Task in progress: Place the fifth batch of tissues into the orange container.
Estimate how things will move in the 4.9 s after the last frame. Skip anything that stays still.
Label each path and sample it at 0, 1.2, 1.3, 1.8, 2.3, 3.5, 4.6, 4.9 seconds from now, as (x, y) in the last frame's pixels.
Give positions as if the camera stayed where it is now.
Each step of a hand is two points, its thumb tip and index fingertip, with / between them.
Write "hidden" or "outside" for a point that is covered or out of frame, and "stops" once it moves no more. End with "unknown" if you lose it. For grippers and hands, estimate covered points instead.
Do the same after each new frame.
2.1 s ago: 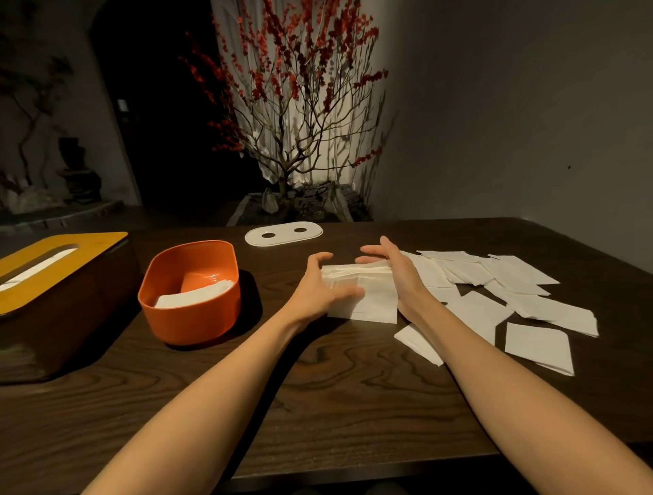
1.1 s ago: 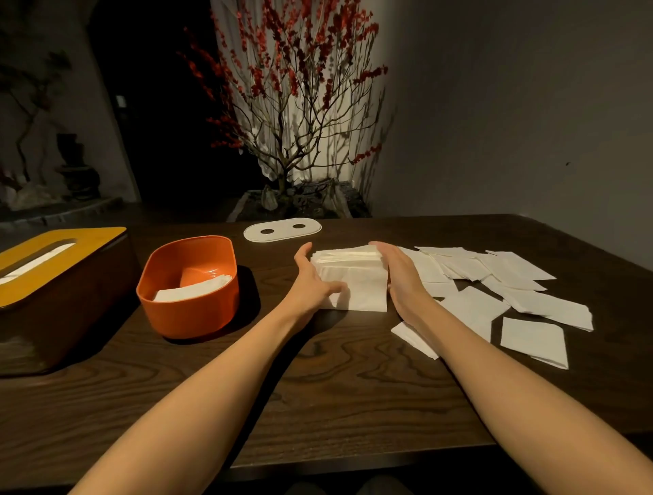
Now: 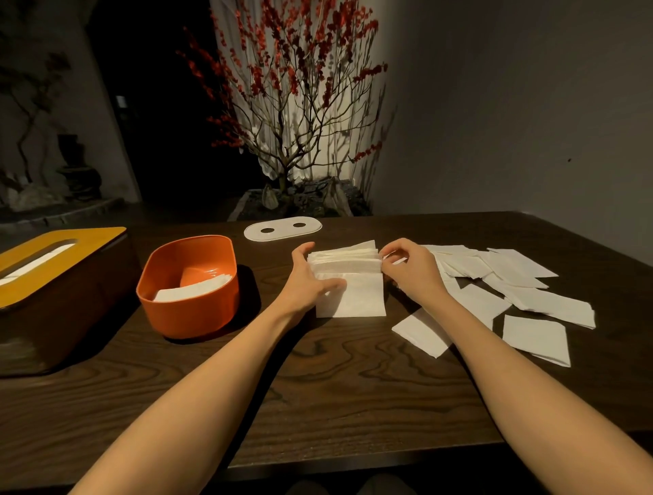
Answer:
left hand: (345, 281)/(313, 244) (340, 275)/(318, 246) (340, 275)/(318, 247) (339, 275)/(317, 246) (339, 244)/(322, 244) (346, 280)/(321, 246) (345, 288)/(312, 250) (348, 279)/(347, 230)
right hand: (382, 259)/(381, 252) (371, 267)/(373, 292) (372, 271)/(370, 297) (357, 312)/(361, 311) (358, 272)/(362, 267) (371, 238)/(366, 233) (340, 286)/(348, 252) (348, 286)/(351, 259)

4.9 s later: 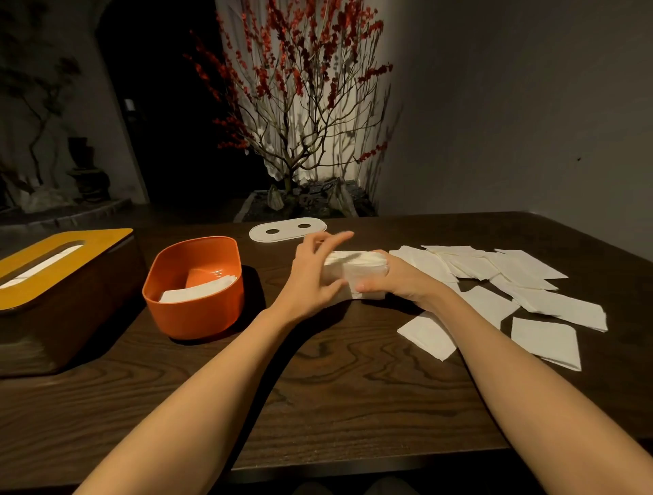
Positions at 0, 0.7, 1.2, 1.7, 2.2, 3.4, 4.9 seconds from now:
neat stack of white tissues: (354, 272) (357, 270) (351, 273) (340, 256) (279, 247) (219, 282) (184, 279)
left hand: (353, 280)/(352, 231) (350, 285)/(346, 219) (343, 290)/(322, 251) (331, 250)/(332, 245) (251, 239)/(254, 247) (183, 284)/(198, 252) (318, 257)/(319, 251)
right hand: (354, 287)/(356, 260) (355, 286)/(356, 261) (348, 282)/(346, 261) (346, 239)/(341, 245) (275, 219)/(291, 225) (199, 270)/(200, 250) (334, 248)/(333, 254)

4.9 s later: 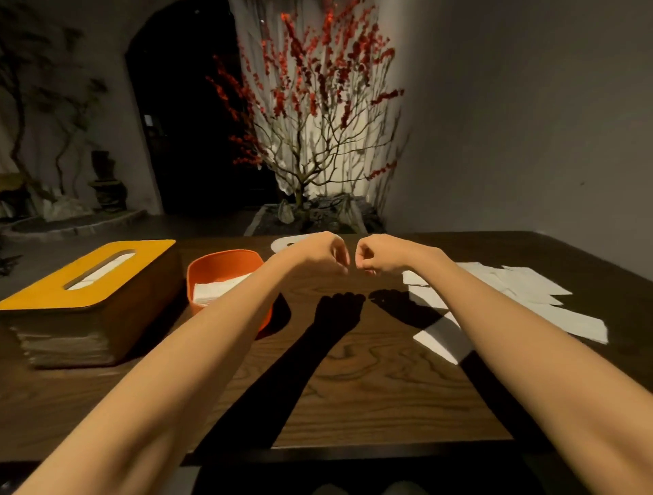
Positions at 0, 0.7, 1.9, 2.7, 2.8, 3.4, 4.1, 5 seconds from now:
loose bunch of white tissues: (505, 296) (505, 296) (496, 321) (494, 319) (492, 314) (494, 290) (474, 288) (470, 293)
left hand: (347, 270)/(348, 265) (474, 323)/(462, 316) (494, 308)/(480, 307) (498, 314)/(465, 299) (492, 303)/(465, 293) (481, 268)/(476, 264) (445, 261)/(452, 262) (454, 272)/(460, 274)
right hand: (362, 262)/(360, 268) (519, 328)/(512, 320) (536, 330)/(522, 323) (517, 320)/(513, 320) (515, 314)/(511, 314) (505, 262)/(495, 259) (495, 260)/(489, 258) (495, 282)/(466, 266)

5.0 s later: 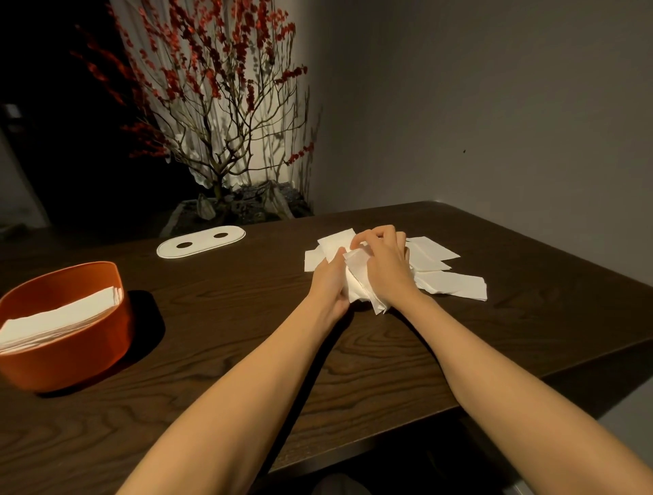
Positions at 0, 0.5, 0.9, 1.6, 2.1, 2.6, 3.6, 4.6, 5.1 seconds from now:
loose bunch of white tissues: (357, 272) (356, 273) (365, 281) (352, 272) (349, 270) (356, 272) (355, 265) (343, 271) (336, 277)
left hand: (344, 251)/(351, 252) (342, 253)/(350, 256) (351, 241)/(371, 254) (338, 262)/(337, 265) (327, 260)/(317, 254) (343, 256)/(331, 245) (354, 237)/(359, 251) (330, 229)/(354, 248) (329, 237)/(362, 261)
right hand: (382, 255)/(354, 244) (358, 260)/(354, 256) (358, 251)/(354, 247) (365, 252)/(360, 252) (363, 259)/(364, 250) (369, 255)/(370, 246) (361, 241)/(373, 232) (366, 237)/(361, 257) (338, 276)/(323, 260)

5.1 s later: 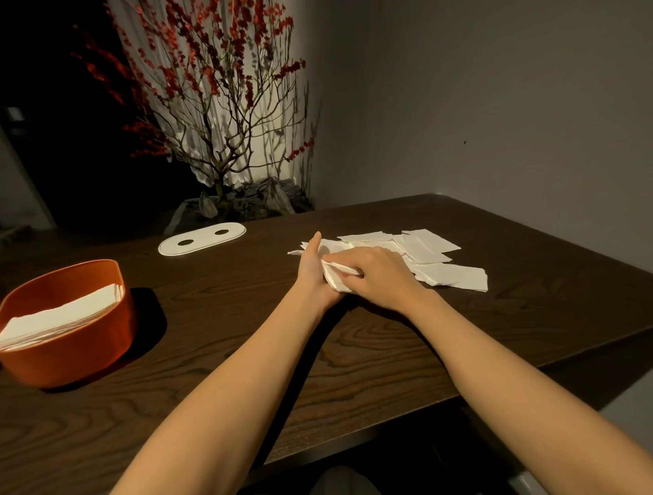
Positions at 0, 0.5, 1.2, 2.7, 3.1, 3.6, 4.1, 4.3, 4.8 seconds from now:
loose bunch of white tissues: (336, 270) (323, 264) (333, 249) (352, 238) (350, 250) (355, 254) (331, 252) stops
left hand: (327, 230)/(362, 254) (320, 243)/(331, 247) (341, 234)/(342, 241) (331, 220)/(350, 225) (315, 209)/(356, 230) (328, 229)/(348, 240) (315, 223)/(325, 234) (332, 225)/(340, 241) (326, 223)/(339, 232)
right hand: (337, 269)/(323, 253) (359, 261)/(346, 246) (363, 253)/(364, 232) (360, 217)/(350, 219) (349, 236)/(344, 236) (359, 210)/(347, 232) (382, 221)/(385, 224) (376, 213)/(372, 210) (352, 252)/(326, 237)

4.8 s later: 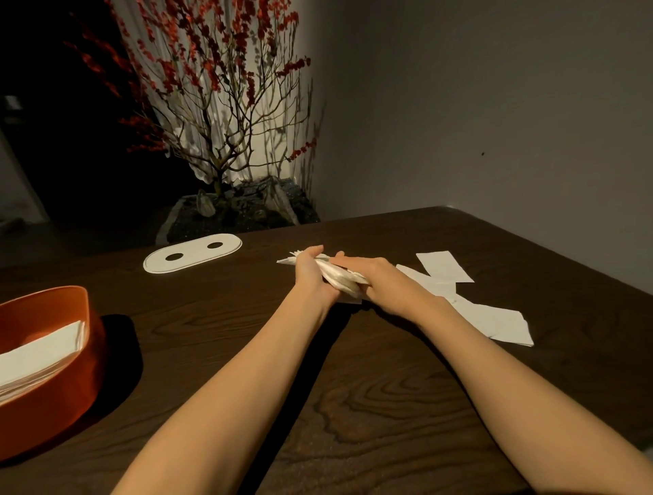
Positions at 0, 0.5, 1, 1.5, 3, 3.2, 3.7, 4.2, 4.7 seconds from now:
loose bunch of white tissues: (338, 275) (355, 279) (343, 271) (353, 285) (374, 291) (374, 291) (365, 289) (381, 280) (379, 283)
left hand: (332, 247)/(347, 255) (355, 247)/(359, 263) (336, 227)/(361, 246) (359, 257)/(366, 266) (380, 267)/(378, 271) (380, 267)/(379, 272) (371, 261)/(372, 269) (382, 247)/(366, 251) (385, 241)/(386, 254)
right hand: (362, 280)/(332, 262) (381, 247)/(375, 216) (342, 261)/(339, 235) (391, 257)/(381, 253) (423, 267)/(420, 261) (406, 285)/(406, 267) (400, 287)/(399, 277) (400, 260)/(405, 262) (372, 270)/(372, 259)

